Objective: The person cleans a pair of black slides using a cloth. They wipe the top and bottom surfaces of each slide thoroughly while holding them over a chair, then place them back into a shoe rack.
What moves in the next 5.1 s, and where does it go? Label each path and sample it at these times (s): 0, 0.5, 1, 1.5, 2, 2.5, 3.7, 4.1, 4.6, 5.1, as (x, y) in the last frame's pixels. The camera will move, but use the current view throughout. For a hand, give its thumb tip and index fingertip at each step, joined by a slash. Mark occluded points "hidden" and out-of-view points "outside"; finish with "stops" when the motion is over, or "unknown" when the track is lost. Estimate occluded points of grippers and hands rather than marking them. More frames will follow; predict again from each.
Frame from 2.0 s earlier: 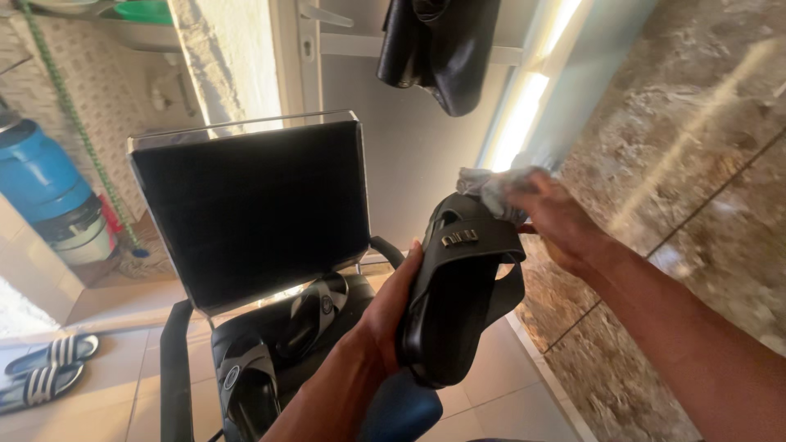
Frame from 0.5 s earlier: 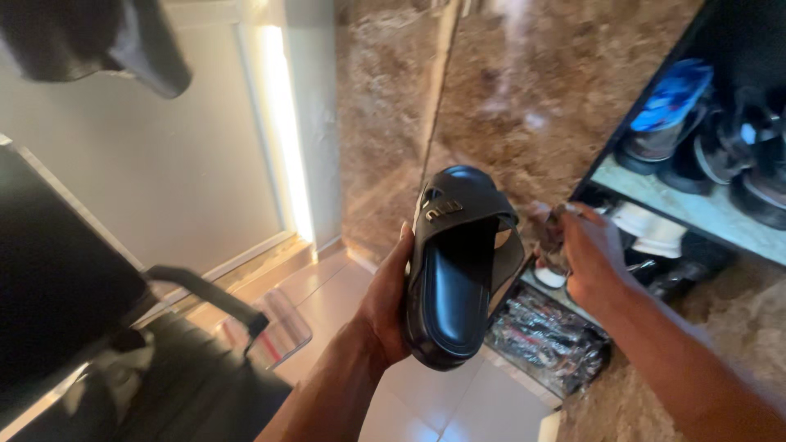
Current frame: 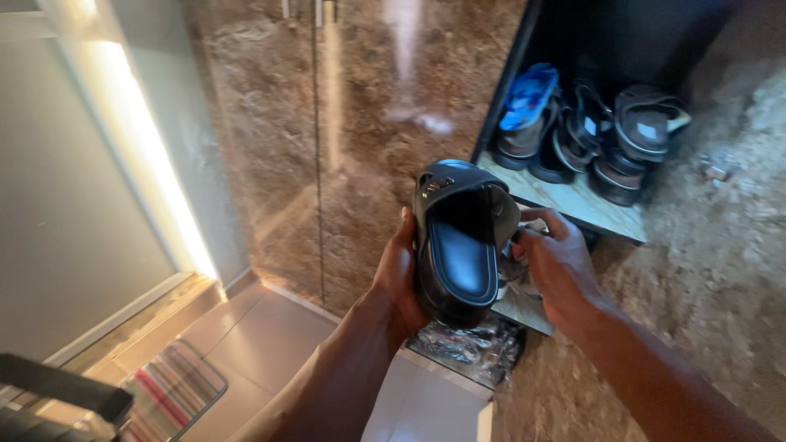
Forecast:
black slide with metal lettering: (461, 243) (545, 204) (569, 132) (564, 90) (552, 69) (544, 66) (539, 66) (549, 63) stops
grey cleaning cloth: (521, 260) (583, 293) (572, 221) (567, 156) (555, 126) (549, 111) (547, 115) (554, 126) (573, 161) (572, 172)
left hand: (403, 211)/(462, 225) (490, 174)/(555, 193) (532, 110)/(580, 130) (532, 110)/(549, 126) (534, 94)/(544, 107) (536, 91)/(522, 99) (531, 101)/(520, 106) (537, 111)/(542, 117) (554, 133)/(556, 135) (554, 137)/(562, 146)
right hand: (515, 234)/(509, 221) (593, 242)/(582, 276) (574, 179)/(580, 194) (570, 123)/(577, 135) (559, 98)/(562, 105) (550, 84)/(550, 97) (542, 95)/(555, 90) (558, 106)/(558, 111) (586, 138)/(581, 141) (584, 148)/(577, 155)

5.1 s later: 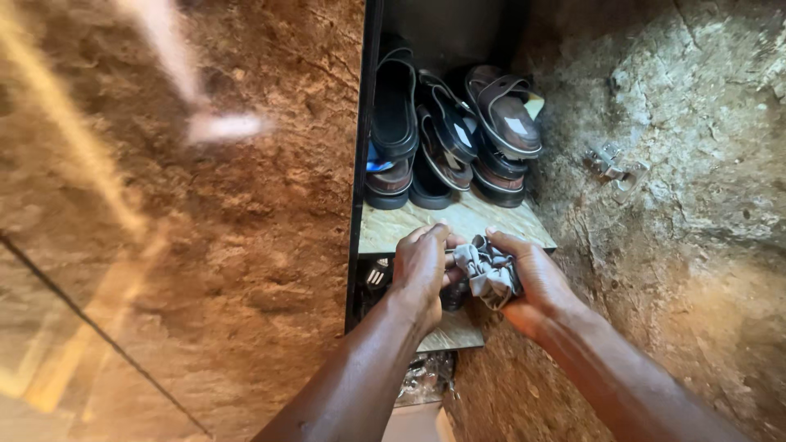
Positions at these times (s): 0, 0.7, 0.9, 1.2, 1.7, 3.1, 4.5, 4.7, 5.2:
grey cleaning cloth: (486, 270) (543, 361) (533, 418) outside hidden hidden hidden hidden hidden
left hand: (443, 225)/(456, 231) (467, 312)/(482, 311) (446, 373)/(460, 370) outside unknown
right hand: (490, 233)/(481, 242) (545, 304)/(529, 320) (528, 350)/(514, 371) outside unknown

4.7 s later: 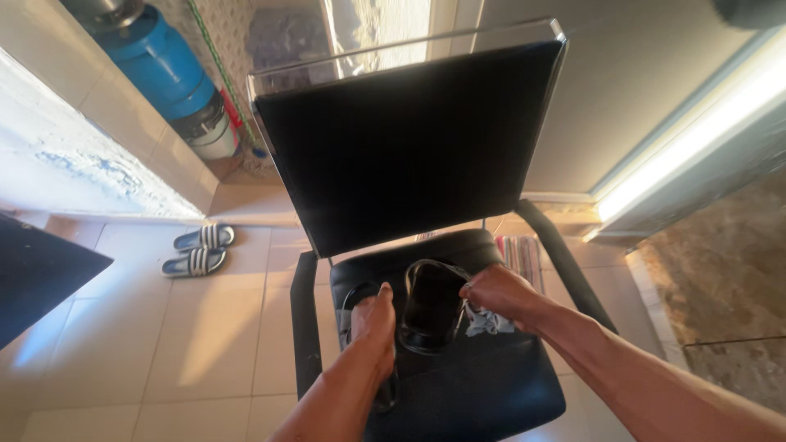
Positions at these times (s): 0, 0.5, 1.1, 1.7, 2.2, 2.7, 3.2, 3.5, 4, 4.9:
grey cleaning cloth: (486, 319) (487, 383) outside outside outside outside outside outside outside outside
black slide with grey crossed straps: (432, 304) (426, 324) (432, 382) (601, 405) (689, 426) (667, 398) (660, 425) (636, 387) (635, 439) outside
left hand: (386, 283)/(388, 299) (363, 313)/(437, 349) (376, 441)/(439, 423) outside outside outside outside outside outside outside
right hand: (464, 297)/(473, 310) (483, 383)/(459, 357) outside outside outside outside outside/(709, 426) outside outside outside

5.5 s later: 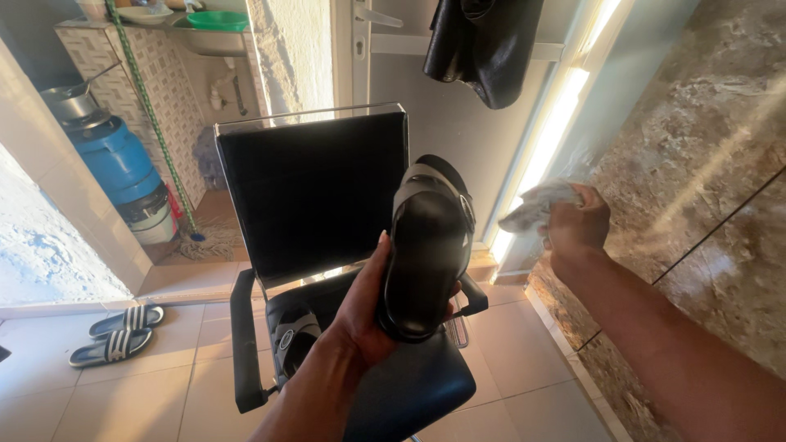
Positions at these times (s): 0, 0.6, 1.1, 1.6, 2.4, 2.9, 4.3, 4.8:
grey cleaning cloth: (538, 209) (512, 178) (434, 222) (434, 218) (501, 211) (540, 170) (499, 196) (513, 197)
black slide with grey crossed straps: (427, 248) (449, 250) (428, 258) (438, 251) (454, 267) (467, 278) (449, 290) (430, 270)
left hand: (382, 234)/(442, 247) (402, 236)/(460, 246) (391, 246)/(437, 257) (400, 240)/(454, 250) (425, 247)/(464, 280) (445, 263)/(469, 302) (433, 273)/(441, 295) (398, 257)/(410, 288)
right hand: (562, 211)/(565, 185) (517, 160)/(497, 153) (409, 254)/(412, 234) (415, 254)/(440, 222) (487, 209)/(499, 230) (562, 156)/(547, 149) (488, 197)/(496, 190) (518, 187)/(503, 188)

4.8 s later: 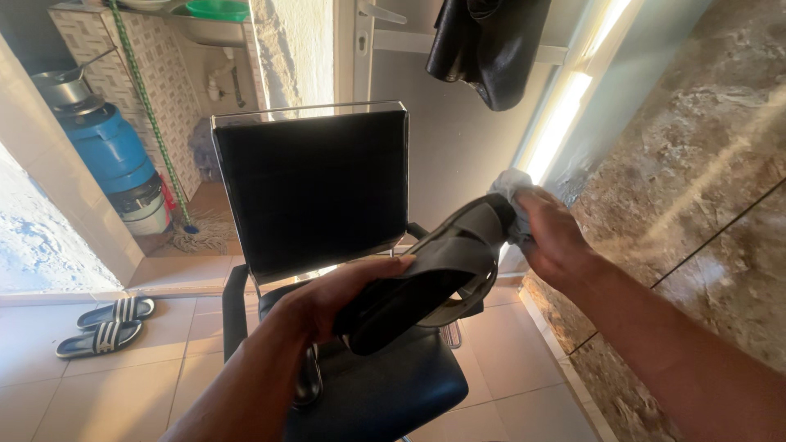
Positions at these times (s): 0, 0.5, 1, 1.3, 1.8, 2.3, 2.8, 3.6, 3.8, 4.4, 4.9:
grey cleaning cloth: (516, 200) (517, 196) (495, 176) (448, 199) (482, 161) (439, 212) (449, 216) (495, 245) (497, 250) (465, 272) (407, 242)
black slide with grey crossed straps: (430, 273) (438, 260) (433, 255) (402, 235) (424, 231) (399, 236) (402, 235) (404, 207) (396, 212) (353, 216) (361, 206)
left hand: (397, 259)/(409, 290) (391, 234)/(436, 257) (418, 238)/(450, 262) (377, 217)/(414, 225) (405, 221)/(432, 231) (371, 224)/(404, 222) (379, 222)/(406, 224) (361, 195)/(401, 210) (349, 198)/(399, 219) (334, 205)/(338, 217) (365, 205)/(348, 222)
right hand: (522, 191)/(506, 191) (501, 195)/(503, 192) (490, 168)/(482, 179) (452, 211)/(450, 214) (478, 168)/(477, 167) (439, 223)/(440, 215) (454, 224)/(450, 224) (479, 231)/(471, 232) (480, 233)/(465, 236) (467, 254)/(452, 259) (396, 260)/(405, 233)

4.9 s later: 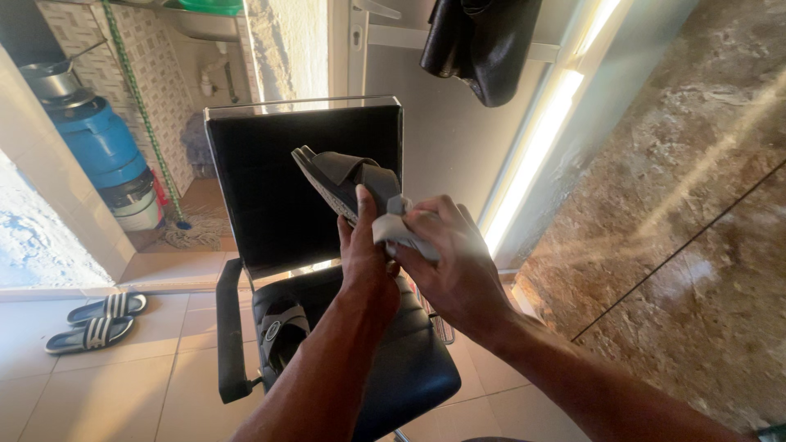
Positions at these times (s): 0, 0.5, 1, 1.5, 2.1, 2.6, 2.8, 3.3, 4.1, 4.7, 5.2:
grey cleaning cloth: (403, 231) (451, 252) (418, 222) (436, 225) (476, 188) (501, 227) (515, 195) (446, 180) (462, 166) (458, 175) (455, 225)
black slide with grey crossed straps: (356, 196) (359, 222) (418, 246) (421, 280) (438, 275) (439, 247) (435, 243) (425, 252) (434, 248) (443, 258) (408, 221)
left hand: (361, 194)/(344, 212) (335, 189)/(371, 209) (428, 246)/(427, 233) (429, 247)/(433, 247) (440, 256)/(446, 265) (413, 232)/(441, 257) (402, 224)/(444, 246) (384, 215)/(446, 232) (418, 217)/(435, 215) (452, 226)/(447, 209) (372, 190)/(429, 209)
right hand: (392, 248)/(400, 222) (451, 266)/(456, 242) (421, 225)/(420, 208) (441, 227)/(435, 215) (464, 190)/(467, 190) (478, 253)/(478, 235) (498, 200)/(503, 192) (443, 178)/(441, 180) (466, 171)/(458, 168) (456, 176)/(450, 165) (458, 224)/(451, 221)

